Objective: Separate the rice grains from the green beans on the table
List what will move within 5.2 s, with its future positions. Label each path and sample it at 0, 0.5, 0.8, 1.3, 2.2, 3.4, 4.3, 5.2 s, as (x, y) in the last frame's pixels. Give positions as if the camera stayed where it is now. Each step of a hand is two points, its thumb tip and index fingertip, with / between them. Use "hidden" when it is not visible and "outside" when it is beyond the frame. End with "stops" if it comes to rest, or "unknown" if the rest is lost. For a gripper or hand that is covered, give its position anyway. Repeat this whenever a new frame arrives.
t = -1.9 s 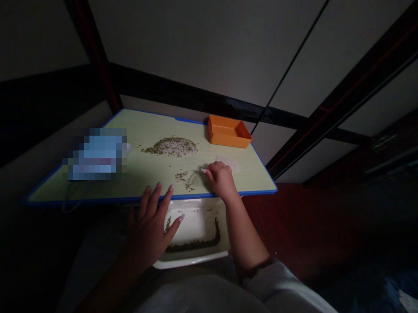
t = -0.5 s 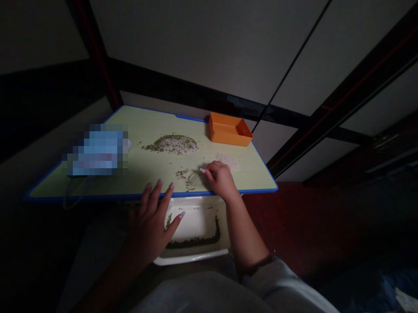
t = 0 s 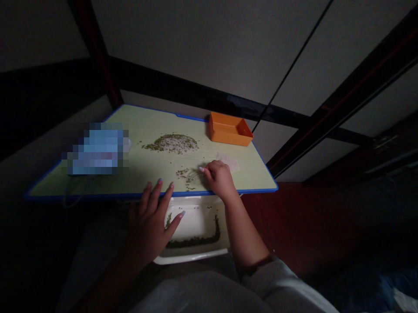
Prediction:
clear plastic spoon: (194, 173) (194, 173) (193, 173) (187, 177) (187, 178) (199, 171) (193, 172) (201, 170)
right hand: (202, 169)/(204, 175) (201, 169)/(203, 175) (200, 169)/(202, 175) (194, 171)/(198, 175) (194, 172)/(197, 177) (208, 167)/(209, 172) (200, 169)/(203, 174) (211, 166)/(211, 172)

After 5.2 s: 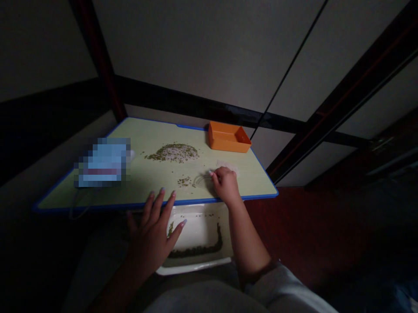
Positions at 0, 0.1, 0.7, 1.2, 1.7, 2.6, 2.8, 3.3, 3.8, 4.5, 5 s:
clear plastic spoon: (202, 177) (201, 178) (201, 177) (200, 177) (196, 178) (195, 183) (198, 185) (197, 185) (194, 185) (195, 182) (194, 186)
right hand: (211, 173)/(212, 179) (211, 174)/(211, 179) (209, 173)/(211, 179) (207, 174)/(209, 178) (204, 174)/(206, 179) (201, 177)/(204, 182) (204, 177)/(207, 183) (205, 179)/(207, 184) (202, 180)/(205, 184) (203, 177)/(205, 181) (201, 179)/(204, 184)

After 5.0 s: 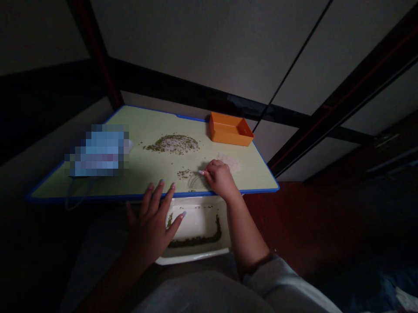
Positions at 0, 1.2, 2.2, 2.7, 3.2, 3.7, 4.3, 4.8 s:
clear plastic spoon: (194, 178) (182, 178) (205, 170) (205, 169) (199, 169) (210, 168) (201, 168) (214, 163)
right hand: (201, 171)/(204, 177) (190, 174)/(195, 179) (214, 167)/(216, 172) (216, 165)/(216, 172) (210, 166)/(211, 172) (220, 165)/(221, 169) (211, 164)/(212, 170) (226, 161)/(225, 166)

